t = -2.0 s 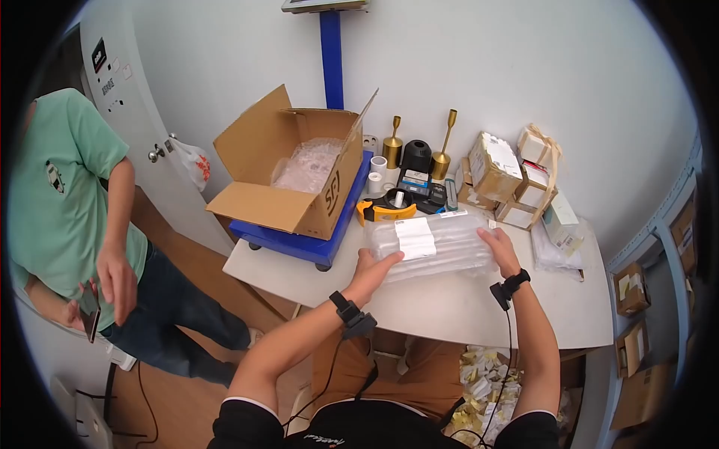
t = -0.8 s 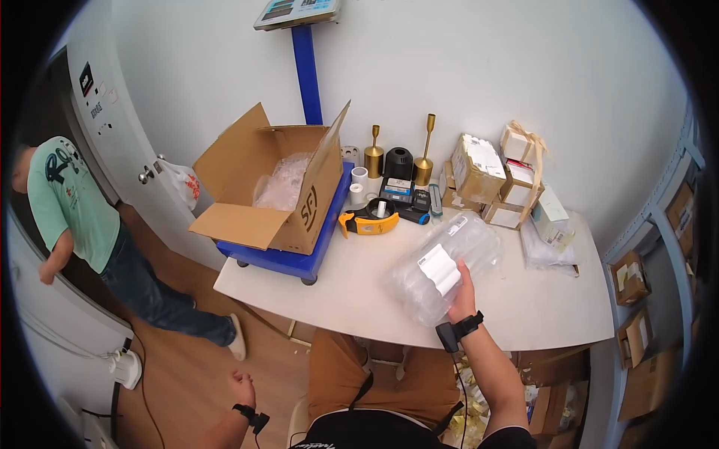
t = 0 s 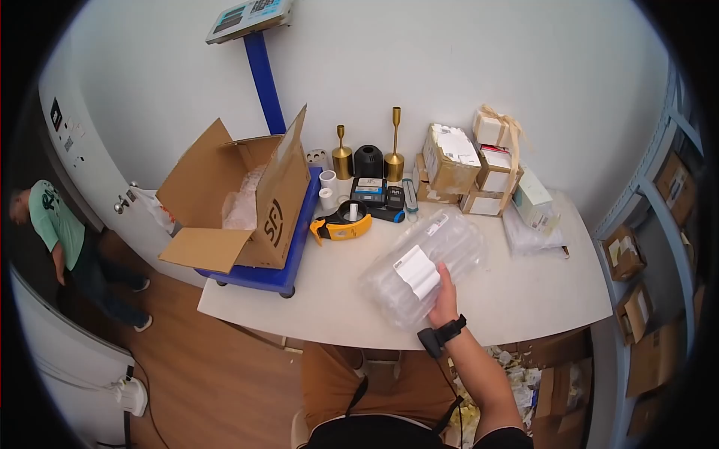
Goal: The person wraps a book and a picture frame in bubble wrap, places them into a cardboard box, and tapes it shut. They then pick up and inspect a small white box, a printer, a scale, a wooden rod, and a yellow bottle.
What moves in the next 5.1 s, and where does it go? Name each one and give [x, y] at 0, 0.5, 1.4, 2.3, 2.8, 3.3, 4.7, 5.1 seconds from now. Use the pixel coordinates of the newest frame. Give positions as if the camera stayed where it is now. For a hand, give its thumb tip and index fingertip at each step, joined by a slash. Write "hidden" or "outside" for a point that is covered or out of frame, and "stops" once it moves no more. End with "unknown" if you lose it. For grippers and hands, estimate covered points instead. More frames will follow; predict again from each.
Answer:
clear air-cushion wrapped package: [425, 266] [422, 268] [469, 217] [261, 198] [266, 152] [241, 168] [254, 194] [253, 191]
large SF cardboard box: [245, 204] [245, 204] [247, 207] [218, 210] [248, 211] [254, 221] [259, 205] [254, 204]
left hand: [218, 422]/[210, 423] [216, 402]/[208, 400] [217, 240]/[213, 223] [286, 248]/[283, 217] [283, 250]/[285, 215] [282, 249]/[284, 215] [283, 254]/[276, 215] [279, 257]/[271, 220]
right hand: [440, 265]/[429, 261] [440, 265]/[428, 262] [515, 173]/[472, 179] [244, 130]/[235, 137] [251, 132]/[292, 115] [231, 128]/[233, 140] [251, 213]/[253, 186] [259, 203]/[261, 175]

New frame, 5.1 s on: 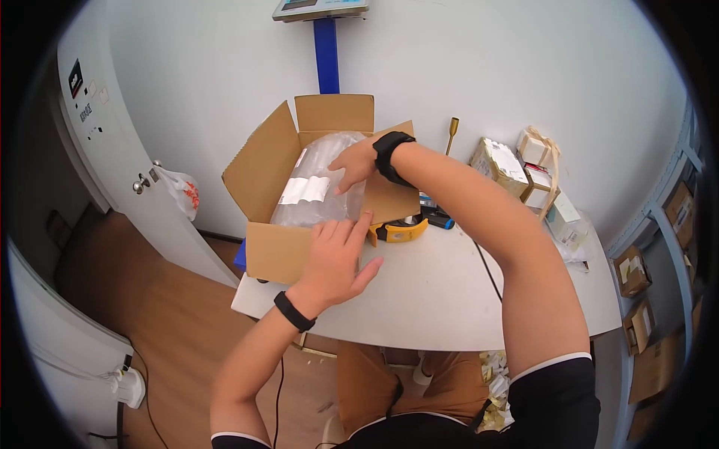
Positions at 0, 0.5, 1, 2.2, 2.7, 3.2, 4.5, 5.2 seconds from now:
clear air-cushion wrapped package: [319, 183] [350, 171] [347, 171] [343, 171] [336, 171] [334, 173] [354, 169] [354, 169]
large SF cardboard box: [315, 196] [347, 196] [340, 184] [363, 181] [357, 178] [355, 180] [329, 193] [327, 199]
left hand: [374, 256]/[372, 216] [344, 173]/[323, 159] [306, 126]/[272, 106] [345, 180]/[320, 155] [333, 203]/[301, 155] [337, 199]/[301, 153] [264, 261]/[287, 235] [313, 236]/[306, 199]
right hand: [339, 196]/[333, 167] [381, 254]/[370, 202] [371, 261]/[358, 212] [360, 283]/[341, 218] [361, 282]/[341, 219] [363, 282]/[343, 223] [406, 154]/[400, 160] [406, 182]/[414, 129]

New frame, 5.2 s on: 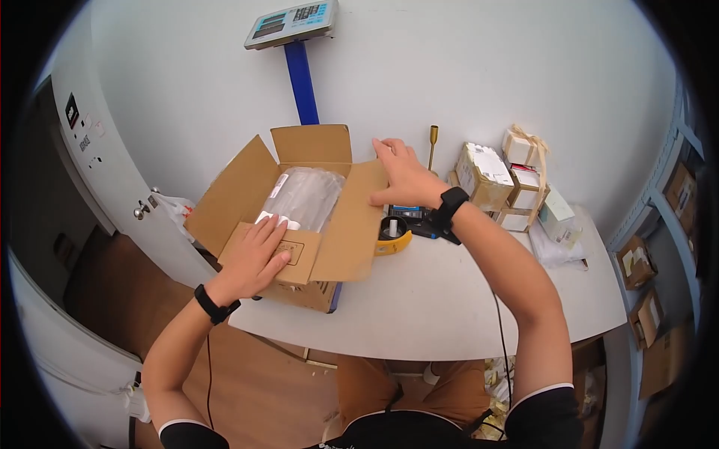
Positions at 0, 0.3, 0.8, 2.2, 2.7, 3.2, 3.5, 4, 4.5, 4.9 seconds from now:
large SF cardboard box: [298, 222] [295, 219] [292, 225] [290, 234] [294, 230] [291, 230] [300, 242] [297, 244] [299, 244] [348, 279]
left hand: [287, 258]/[281, 223] [299, 283]/[288, 236] [294, 283]/[286, 237] [255, 215]/[255, 169] [297, 279]/[278, 231] [289, 269]/[274, 230] [246, 257]/[253, 235] [233, 255]/[254, 255] [232, 260]/[255, 256] [266, 292]/[291, 281]
right hand: [373, 200]/[380, 146] [357, 179]/[351, 124] [317, 216]/[320, 186] [291, 241]/[292, 209] [304, 230]/[300, 212] [332, 181]/[347, 163] [353, 200]/[371, 194] [334, 196]/[342, 186] [344, 192]/[344, 197] [425, 236]/[410, 234]

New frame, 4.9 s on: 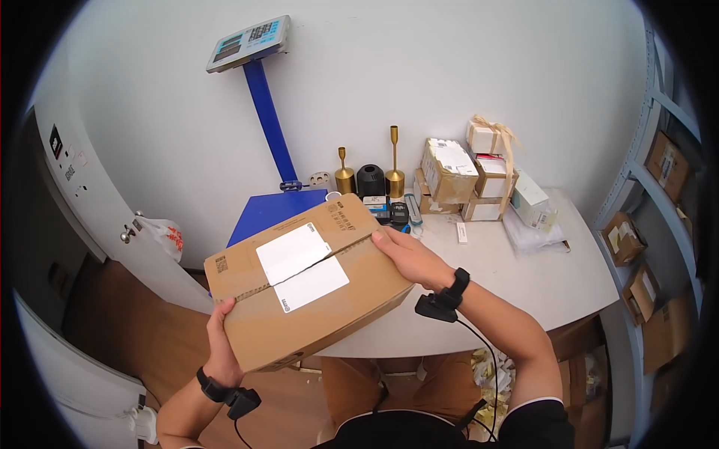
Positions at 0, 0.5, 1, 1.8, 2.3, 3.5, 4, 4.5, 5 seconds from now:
large SF cardboard box: [306, 281] [437, 289] [451, 277] [453, 277] [452, 295] [495, 343] [570, 364] [610, 420] hidden
left hand: [231, 297]/[256, 287] [376, 282]/[391, 284] [398, 260]/[385, 241] [402, 263]/[392, 254] [406, 264]/[407, 261] [477, 293]/[478, 284] [501, 296]/[494, 287] [506, 340]/[521, 305] [508, 344]/[540, 311]
right hand: [375, 234]/[366, 234] [504, 265]/[493, 269] [507, 264]/[512, 255] [503, 251]/[489, 256] [513, 295]/[493, 297] [535, 391]/[517, 375] [581, 418]/[574, 401] outside unknown

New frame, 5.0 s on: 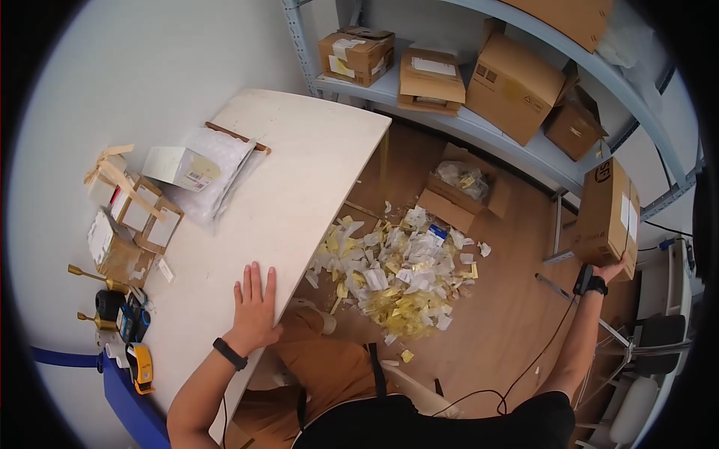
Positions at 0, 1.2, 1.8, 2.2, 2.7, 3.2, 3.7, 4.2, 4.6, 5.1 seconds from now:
large SF cardboard box: [607, 219] [610, 194] [619, 205] [617, 185] [613, 175] stops
right hand: [625, 251]/[616, 241] [623, 212]/[614, 205] [636, 235]/[630, 230] [628, 202]/[629, 227] [621, 190]/[626, 210] [576, 167]/[586, 166] [417, 264]/[418, 262] [437, 97]/[438, 112] [439, 109]/[433, 111] [446, 113]/[443, 112]

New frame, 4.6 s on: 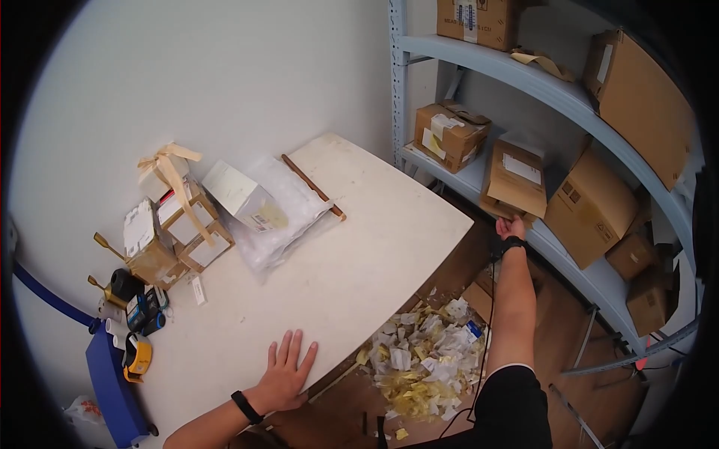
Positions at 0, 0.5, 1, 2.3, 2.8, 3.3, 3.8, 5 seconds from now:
flat cardboard box with white label: [516, 181] [521, 188] [522, 189] [156, 399] [137, 403] [139, 397] [154, 396] [126, 406]
left hand: [307, 396]/[313, 346] [306, 396]/[313, 345] [303, 396]/[309, 346] [145, 414]/[126, 394] [113, 397]/[117, 387] [123, 398]/[126, 387] [181, 434]/[151, 412] [119, 425]/[106, 402]
right hand: [515, 214]/[508, 214] [522, 222]/[519, 220] [531, 215]/[528, 212] [195, 408]/[188, 397] outside outside/[146, 423] [205, 440]/[185, 425] [133, 399]/[129, 395]

